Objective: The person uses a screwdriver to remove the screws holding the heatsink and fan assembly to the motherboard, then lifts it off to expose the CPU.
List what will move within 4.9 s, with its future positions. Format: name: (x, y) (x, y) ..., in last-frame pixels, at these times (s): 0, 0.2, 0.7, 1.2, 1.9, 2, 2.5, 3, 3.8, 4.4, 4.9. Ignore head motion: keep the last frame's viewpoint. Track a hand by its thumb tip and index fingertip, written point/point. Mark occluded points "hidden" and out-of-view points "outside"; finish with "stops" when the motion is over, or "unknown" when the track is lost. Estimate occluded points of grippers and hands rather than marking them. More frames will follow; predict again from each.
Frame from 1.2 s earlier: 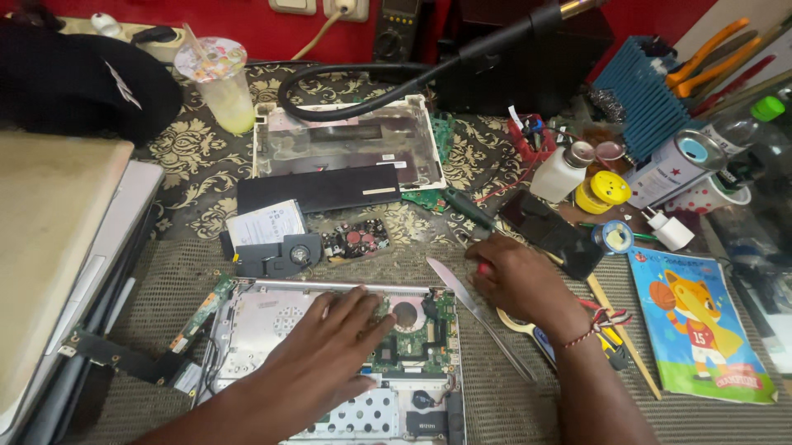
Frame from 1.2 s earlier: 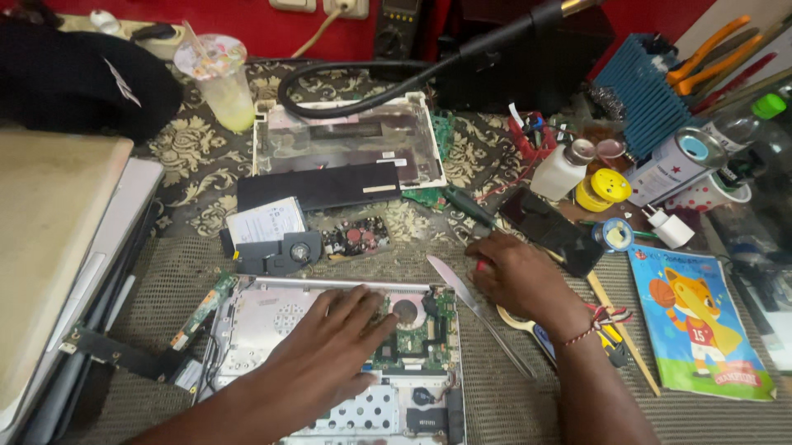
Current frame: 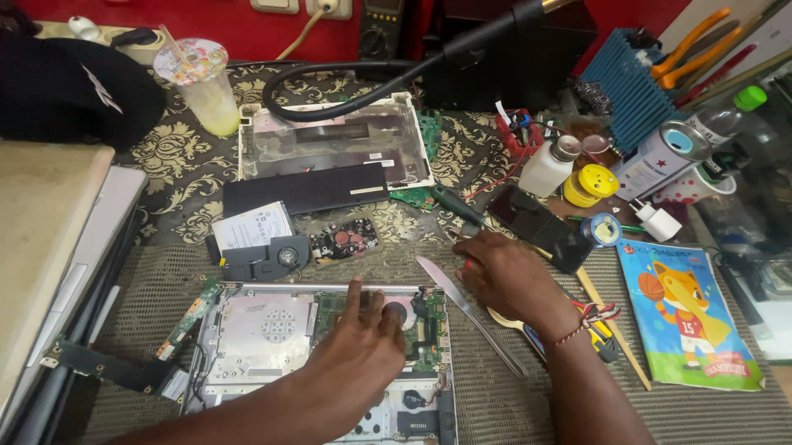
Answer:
left hand: (366, 365)/(396, 337) (368, 372)/(398, 327) (313, 330)/(304, 315) (325, 324)/(316, 295) (324, 325)/(324, 311) (323, 324)/(323, 309) (323, 321)/(325, 307) (323, 323)/(322, 301) (322, 326)/(319, 300) (318, 318)/(327, 309) (319, 312)/(324, 307)
right hand: (472, 271)/(456, 254) (466, 275)/(453, 254) (414, 324)/(408, 288) (417, 312)/(404, 292) (431, 300)/(413, 286) (431, 301)/(413, 286) (430, 301)/(414, 286) (434, 301)/(413, 285) (446, 291)/(418, 282) (447, 290)/(417, 283) (441, 295)/(417, 285)

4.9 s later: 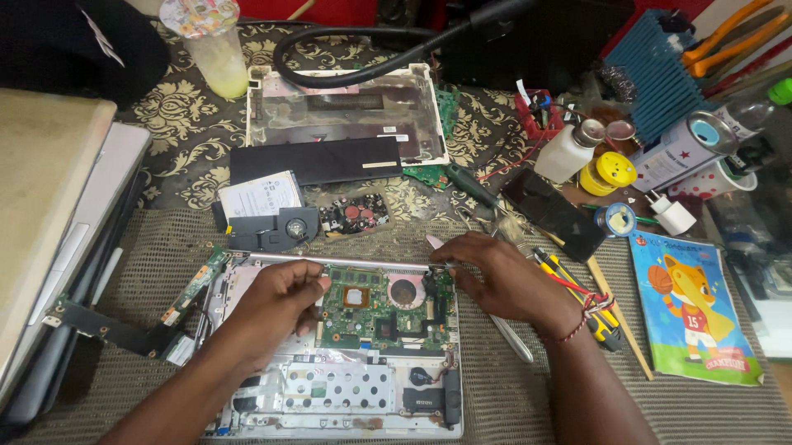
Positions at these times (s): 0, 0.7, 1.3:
left hand: (327, 285)/(332, 280) (325, 282)/(331, 284) (321, 295)/(321, 265)

